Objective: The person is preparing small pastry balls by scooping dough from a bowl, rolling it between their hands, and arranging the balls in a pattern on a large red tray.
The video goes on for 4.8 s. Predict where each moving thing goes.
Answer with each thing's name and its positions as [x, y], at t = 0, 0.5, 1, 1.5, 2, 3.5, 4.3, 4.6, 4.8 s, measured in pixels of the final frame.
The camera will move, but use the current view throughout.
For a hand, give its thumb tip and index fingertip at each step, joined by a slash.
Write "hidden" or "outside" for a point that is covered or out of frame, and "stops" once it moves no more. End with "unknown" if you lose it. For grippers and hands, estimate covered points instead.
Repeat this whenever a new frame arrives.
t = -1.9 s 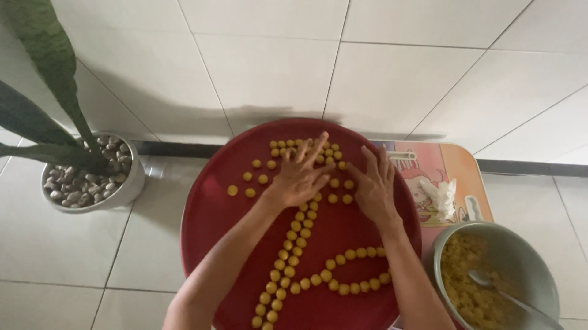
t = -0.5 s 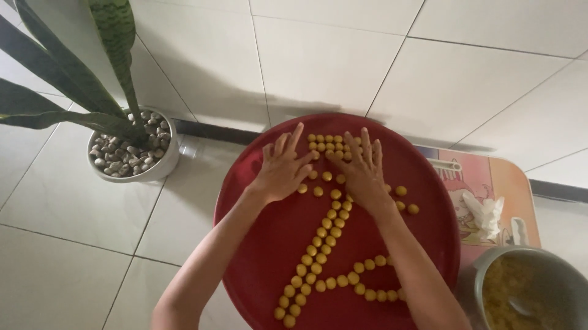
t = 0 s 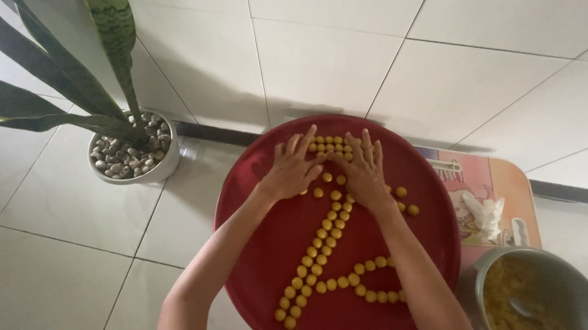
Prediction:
yellow dough ball: hidden hidden hidden hidden [282, 168] [287, 161] [304, 145] stops
left hand: [321, 167]/[325, 158] [291, 164]/[290, 153] [299, 164]/[302, 157] [301, 165]/[306, 157] [279, 177]/[281, 171] [289, 177]/[287, 162] [307, 165]/[305, 144] [301, 164]/[300, 142] [301, 171]/[298, 152]
right hand: [351, 170]/[329, 155] [341, 171]/[317, 157] [337, 178]/[312, 162] [337, 173]/[312, 157] [321, 173]/[297, 162] [315, 153]/[302, 138] [331, 169]/[313, 146] [319, 163]/[302, 145] [321, 161]/[303, 145]

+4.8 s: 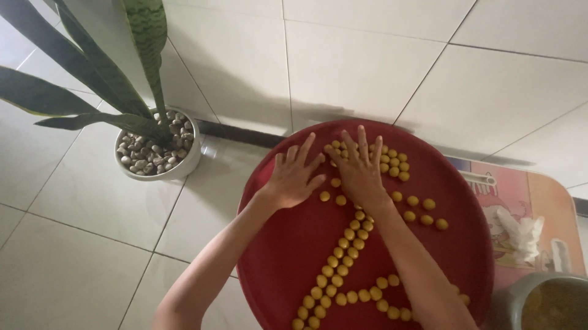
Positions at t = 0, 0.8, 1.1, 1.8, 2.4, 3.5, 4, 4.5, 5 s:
yellow dough ball: [307, 192] [307, 192] [307, 192] [307, 192] [307, 192] [292, 184] [301, 176] [304, 180] [308, 175]
yellow dough ball: [324, 196] [324, 196] [324, 196] [324, 196] [324, 196] [310, 182] [312, 171] [313, 164] [313, 164]
yellow dough ball: hidden hidden [326, 176] [334, 162] [327, 160] hidden hidden hidden hidden
left hand: [325, 177]/[322, 157] [314, 173]/[318, 156] [312, 174]/[321, 157] [306, 168]/[315, 155] [307, 169]/[316, 157] [283, 200]/[293, 179] [300, 194]/[303, 169] [301, 202]/[306, 178] [308, 195]/[310, 170]
right hand: [344, 168]/[327, 150] [353, 200]/[328, 181] [357, 196]/[326, 169] [347, 187]/[319, 162] [343, 177]/[325, 160] [332, 193]/[307, 176] [334, 181]/[311, 160] [340, 195]/[315, 159] [338, 197]/[312, 155]

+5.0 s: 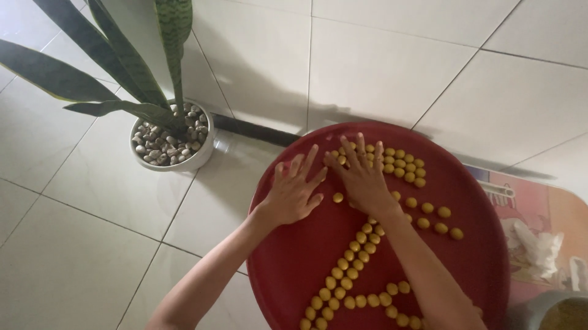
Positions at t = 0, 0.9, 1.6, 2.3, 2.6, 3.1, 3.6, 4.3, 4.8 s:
yellow dough ball: [338, 197] [325, 188] [317, 180] [319, 174] stops
yellow dough ball: hidden hidden hidden [340, 202] [332, 201] [319, 196] [312, 187] [317, 176] [315, 173]
left hand: [323, 195]/[326, 170] [300, 199]/[312, 172] [305, 210]/[319, 180] [309, 219]/[322, 184] [311, 235]/[326, 203] [311, 239]/[325, 207] [311, 219]/[312, 187] [314, 209]/[319, 178] [310, 202]/[316, 173]
right hand: [350, 198]/[328, 155] [346, 207]/[317, 185] [356, 203]/[322, 172] [358, 237]/[332, 199] [370, 239]/[336, 202] [351, 222]/[321, 194] [354, 213]/[339, 184] [371, 220]/[362, 191] [374, 221]/[366, 190]

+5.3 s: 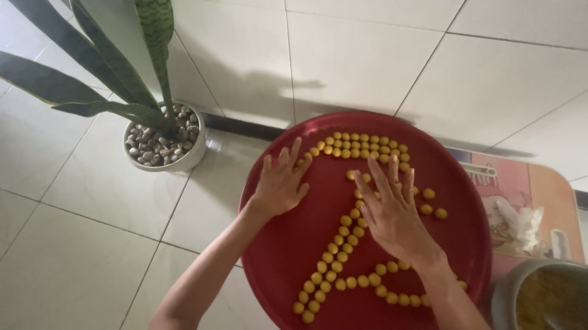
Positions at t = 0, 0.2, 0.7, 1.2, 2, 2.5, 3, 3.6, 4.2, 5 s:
metal spoon: hidden hidden [561, 327] [561, 327] [573, 328] outside outside outside outside outside
yellow dough ball: [300, 162] [300, 162] [298, 168] [296, 173] stops
left hand: [307, 184]/[311, 158] [306, 184]/[310, 157] [307, 189]/[308, 155] [402, 268]/[410, 258] [522, 326]/[518, 296] outside/[510, 312] outside/[510, 317] outside/[502, 311] outside outside
right hand: [363, 206]/[355, 175] [364, 206]/[357, 176] [367, 211]/[361, 178] [571, 299]/[572, 277] outside outside outside outside outside outside

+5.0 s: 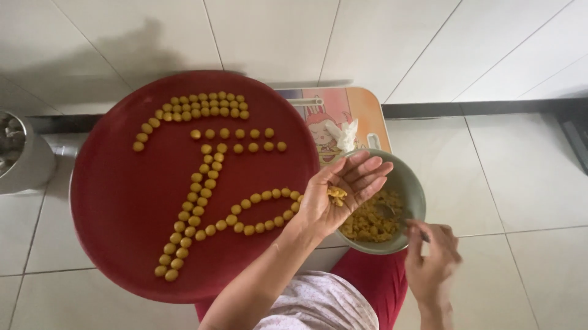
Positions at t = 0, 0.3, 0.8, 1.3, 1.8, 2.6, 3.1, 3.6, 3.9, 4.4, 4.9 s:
yellow dough piece: [336, 195] [336, 198] [342, 199] [347, 199] hidden hidden [347, 213] [344, 205] [342, 208] [340, 212] [365, 210]
left hand: [346, 158]/[369, 156] [349, 164]/[373, 159] [348, 170]/[373, 183] [350, 163]/[384, 166] [352, 161]/[394, 168] [355, 171]/[392, 179] [345, 168]/[382, 169] [347, 169]/[385, 168] [355, 175]/[393, 189] [336, 166]/[377, 162] [351, 160]/[376, 152]
right hand: [414, 226]/[409, 223] [402, 217]/[408, 207] [354, 204]/[339, 203] [362, 203]/[351, 188] [353, 203]/[348, 195] [346, 207]/[346, 212] [354, 219]/[350, 201] [353, 209]/[345, 195] [344, 211]/[344, 204] [392, 201]/[377, 176] [402, 175]/[373, 128]

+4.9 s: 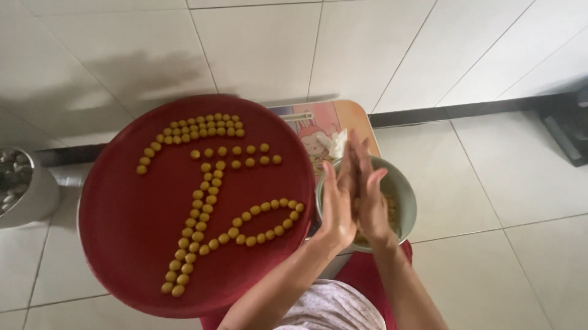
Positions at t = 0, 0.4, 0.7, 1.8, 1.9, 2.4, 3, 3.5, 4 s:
yellow dough piece: [355, 208] [374, 204] [376, 208] [311, 222] [295, 225] [232, 234] [145, 219] [144, 171] [145, 171]
left hand: [338, 162]/[362, 155] [348, 162]/[364, 143] [364, 168]/[372, 140] [279, 168]/[307, 131] [275, 174]/[294, 140] [211, 198]/[234, 178] [106, 211]/[133, 184] [91, 195]/[109, 182] [93, 190]/[113, 181]
right hand: [380, 168]/[354, 132] [404, 173]/[375, 133] [412, 162]/[383, 123] [330, 204]/[310, 152] [310, 207]/[295, 155] [196, 213]/[190, 176] [150, 222]/[142, 215] [146, 175]/[142, 168] [148, 173]/[143, 168]

